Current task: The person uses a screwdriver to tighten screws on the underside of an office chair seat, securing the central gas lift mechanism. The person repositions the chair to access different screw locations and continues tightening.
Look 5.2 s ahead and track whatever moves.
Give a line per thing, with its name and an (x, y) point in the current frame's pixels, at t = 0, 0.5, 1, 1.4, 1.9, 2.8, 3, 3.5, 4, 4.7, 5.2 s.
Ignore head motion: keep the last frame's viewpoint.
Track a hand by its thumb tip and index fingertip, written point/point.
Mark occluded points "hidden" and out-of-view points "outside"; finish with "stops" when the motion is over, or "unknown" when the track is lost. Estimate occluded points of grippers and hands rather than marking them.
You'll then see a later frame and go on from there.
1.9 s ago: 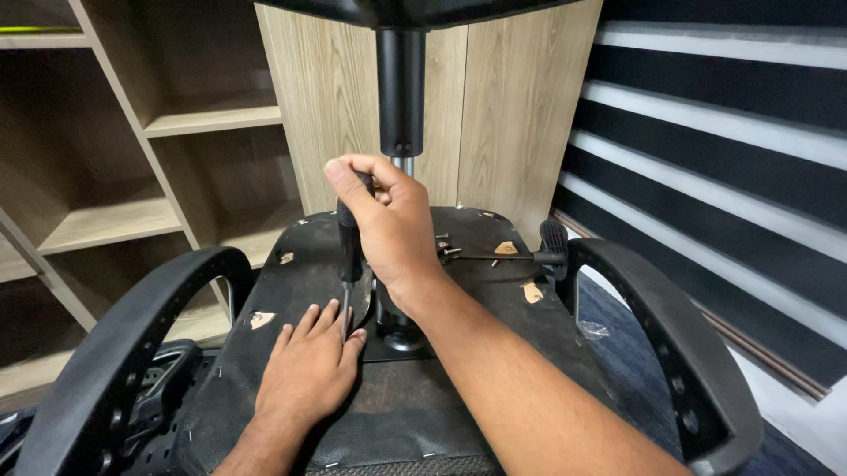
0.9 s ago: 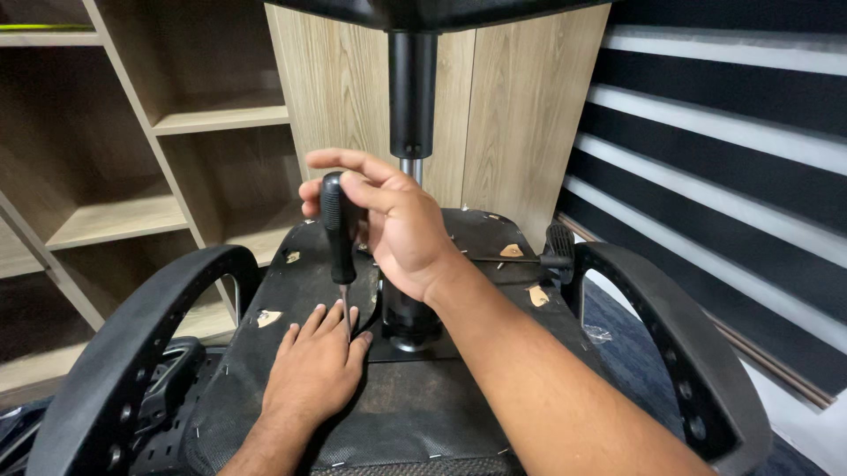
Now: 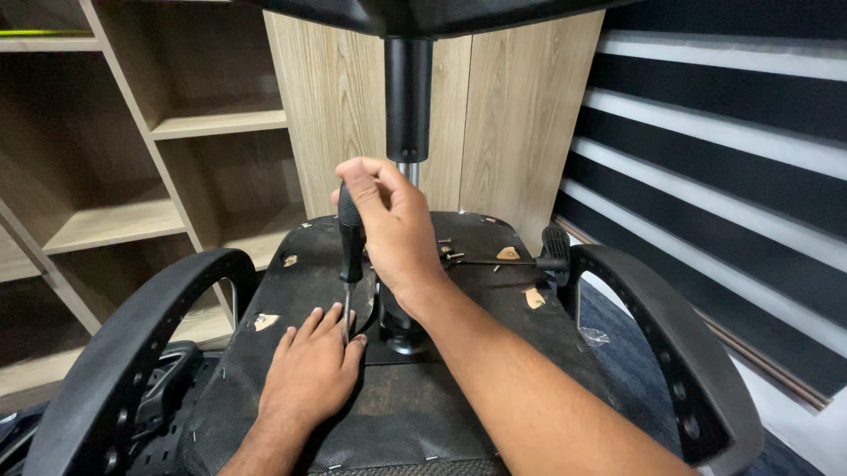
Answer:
right hand: (349, 168)/(337, 175) (356, 184)/(340, 173) (366, 167)/(338, 169) (365, 167)/(339, 162) (360, 166)/(342, 171) (363, 156)/(333, 177) (335, 167)/(314, 167) (318, 217)/(329, 181) (330, 198)/(330, 167) (345, 196)/(358, 164) (329, 206)/(336, 174)

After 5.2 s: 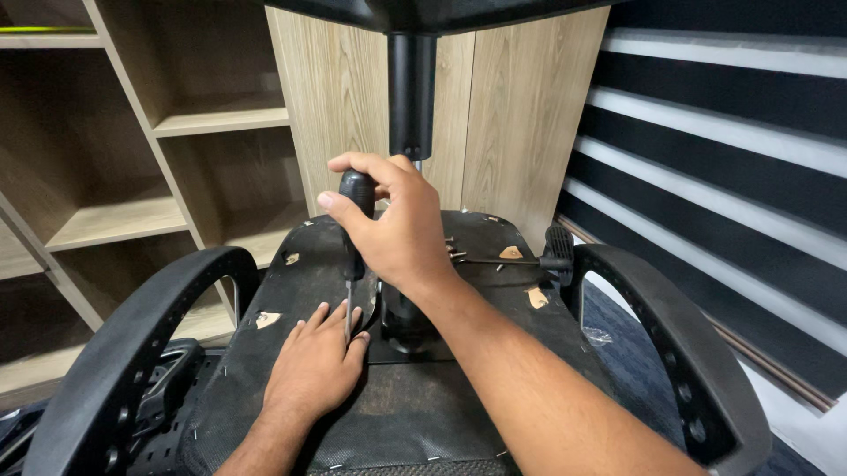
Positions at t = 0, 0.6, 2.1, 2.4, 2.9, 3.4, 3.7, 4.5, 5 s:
right hand: (331, 204)/(337, 171) (331, 202)/(340, 176) (322, 203)/(312, 153) (323, 205)/(330, 170) (322, 198)/(335, 162) (324, 211)/(320, 171) (324, 191)/(310, 154) (321, 206)/(319, 172) (309, 216)/(304, 166)

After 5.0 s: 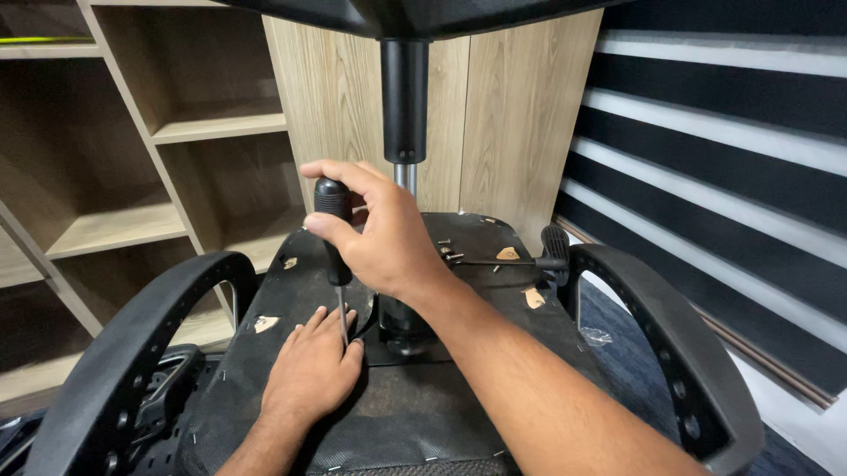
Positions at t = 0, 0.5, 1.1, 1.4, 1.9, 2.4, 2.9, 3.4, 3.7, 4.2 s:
right hand: (305, 221)/(299, 171) (313, 215)/(297, 164) (310, 215)/(300, 158) (311, 213)/(317, 173) (309, 223)/(317, 183) (313, 217)/(315, 183) (318, 204)/(306, 166) (313, 205)/(300, 165) (309, 210)/(315, 180) (313, 209)/(323, 180)

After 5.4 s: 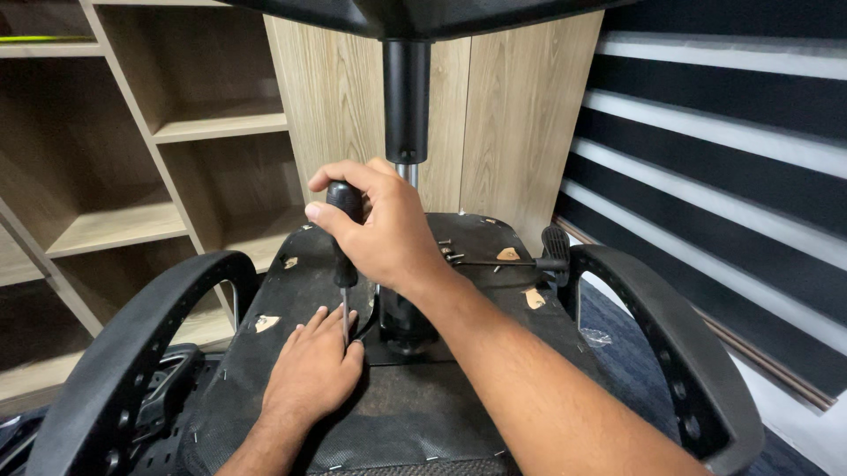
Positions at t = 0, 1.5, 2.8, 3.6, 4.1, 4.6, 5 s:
right hand: (315, 215)/(318, 187) (325, 199)/(313, 153) (318, 221)/(311, 163) (308, 222)/(319, 183) (315, 214)/(323, 185) (317, 225)/(308, 178) (319, 211)/(307, 169)

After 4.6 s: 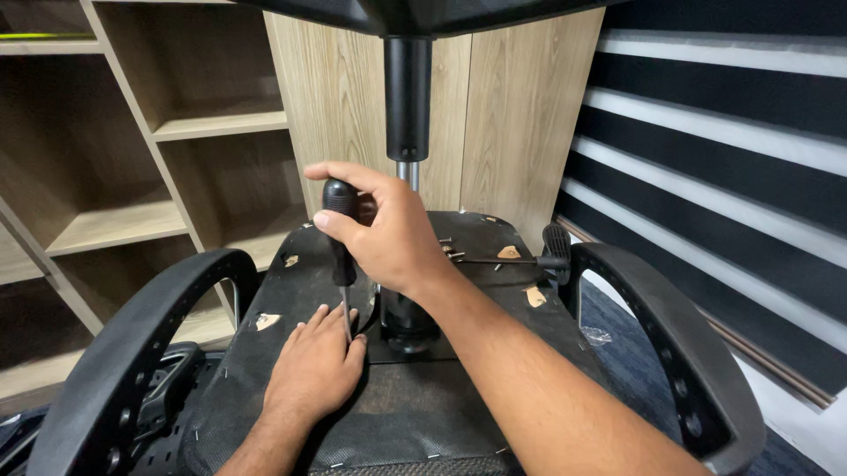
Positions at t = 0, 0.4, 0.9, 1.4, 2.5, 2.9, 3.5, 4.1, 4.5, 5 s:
right hand: (319, 223)/(309, 176) (320, 209)/(308, 168) (321, 191)/(312, 178) (333, 194)/(333, 184) (317, 215)/(327, 183) (320, 216)/(321, 175) (319, 209)/(317, 180) (334, 206)/(332, 178) (335, 195)/(325, 156) (330, 202)/(322, 158)

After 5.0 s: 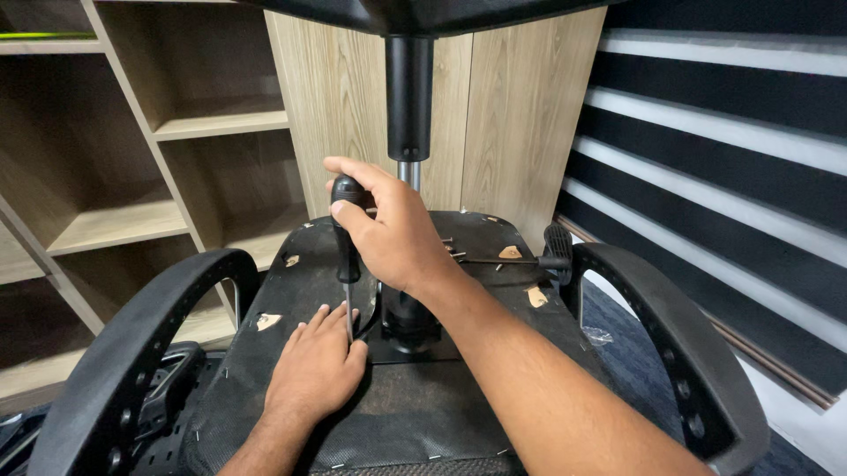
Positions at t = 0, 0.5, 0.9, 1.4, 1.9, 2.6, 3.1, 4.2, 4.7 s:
right hand: (331, 202)/(323, 158) (330, 201)/(322, 165) (322, 210)/(337, 181) (326, 212)/(323, 177) (330, 215)/(317, 167) (330, 231)/(316, 169) (323, 229)/(338, 175) (332, 218)/(345, 175) (335, 229)/(320, 177)

